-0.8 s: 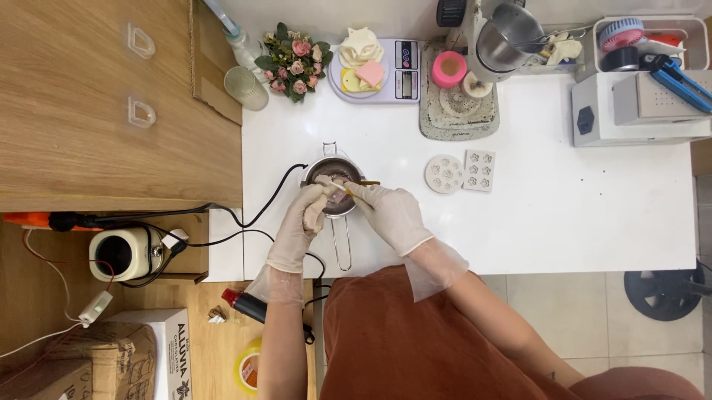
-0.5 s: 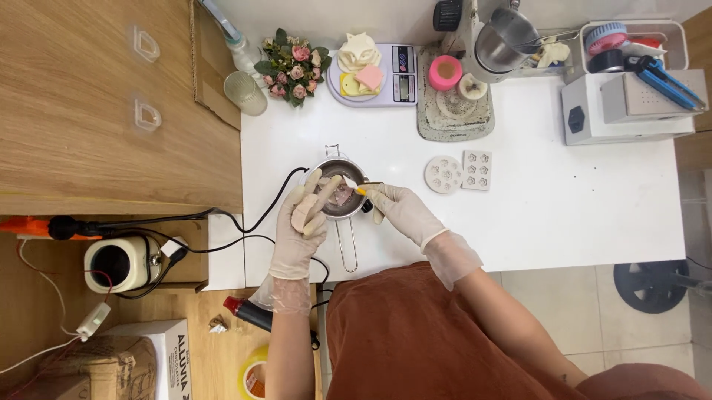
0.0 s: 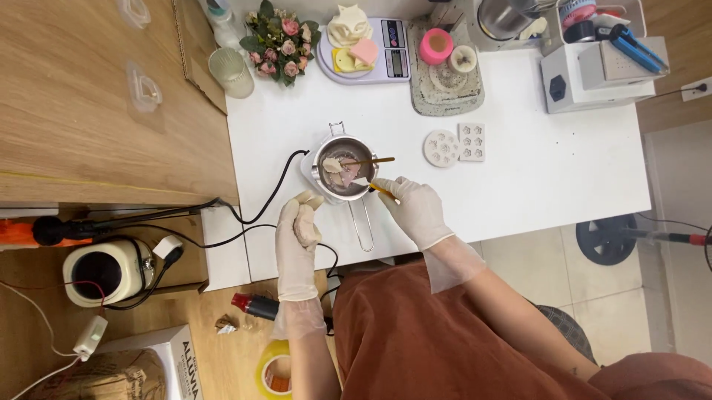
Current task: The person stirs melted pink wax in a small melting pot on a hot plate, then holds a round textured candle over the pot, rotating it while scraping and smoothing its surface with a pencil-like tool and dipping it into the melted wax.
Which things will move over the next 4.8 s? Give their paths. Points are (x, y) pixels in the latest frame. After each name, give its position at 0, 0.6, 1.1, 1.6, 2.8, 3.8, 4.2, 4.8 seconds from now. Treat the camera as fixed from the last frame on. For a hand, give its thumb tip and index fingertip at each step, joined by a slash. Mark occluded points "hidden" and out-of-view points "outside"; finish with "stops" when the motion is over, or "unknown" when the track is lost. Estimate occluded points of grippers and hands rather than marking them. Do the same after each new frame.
round textured pale pink candle: (306, 226) (346, 229) (371, 207) (475, 163) (649, 52) (624, 52) stops
yellow-handled craft knife: (378, 189) (397, 203) (402, 197) (505, 156) (689, 56) (390, 182) hidden hidden
left hand: (295, 202)/(309, 195) (326, 205)/(337, 188) (341, 207)/(355, 176) (484, 163)/(453, 140) outside/(674, 63) (347, 199)/(370, 194) stops
right hand: (381, 195)/(375, 182) (394, 213)/(383, 219) (385, 217)/(375, 202) (494, 165)/(479, 167) (667, 58)/(678, 52) (402, 192)/(384, 177) (392, 204)/(364, 174) (396, 203)/(370, 171)

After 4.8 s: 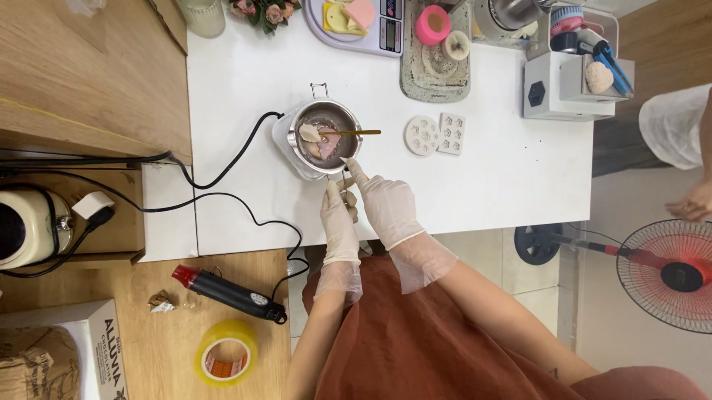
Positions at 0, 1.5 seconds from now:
right hand: (377, 193)/(354, 155) (353, 186)/(338, 160)

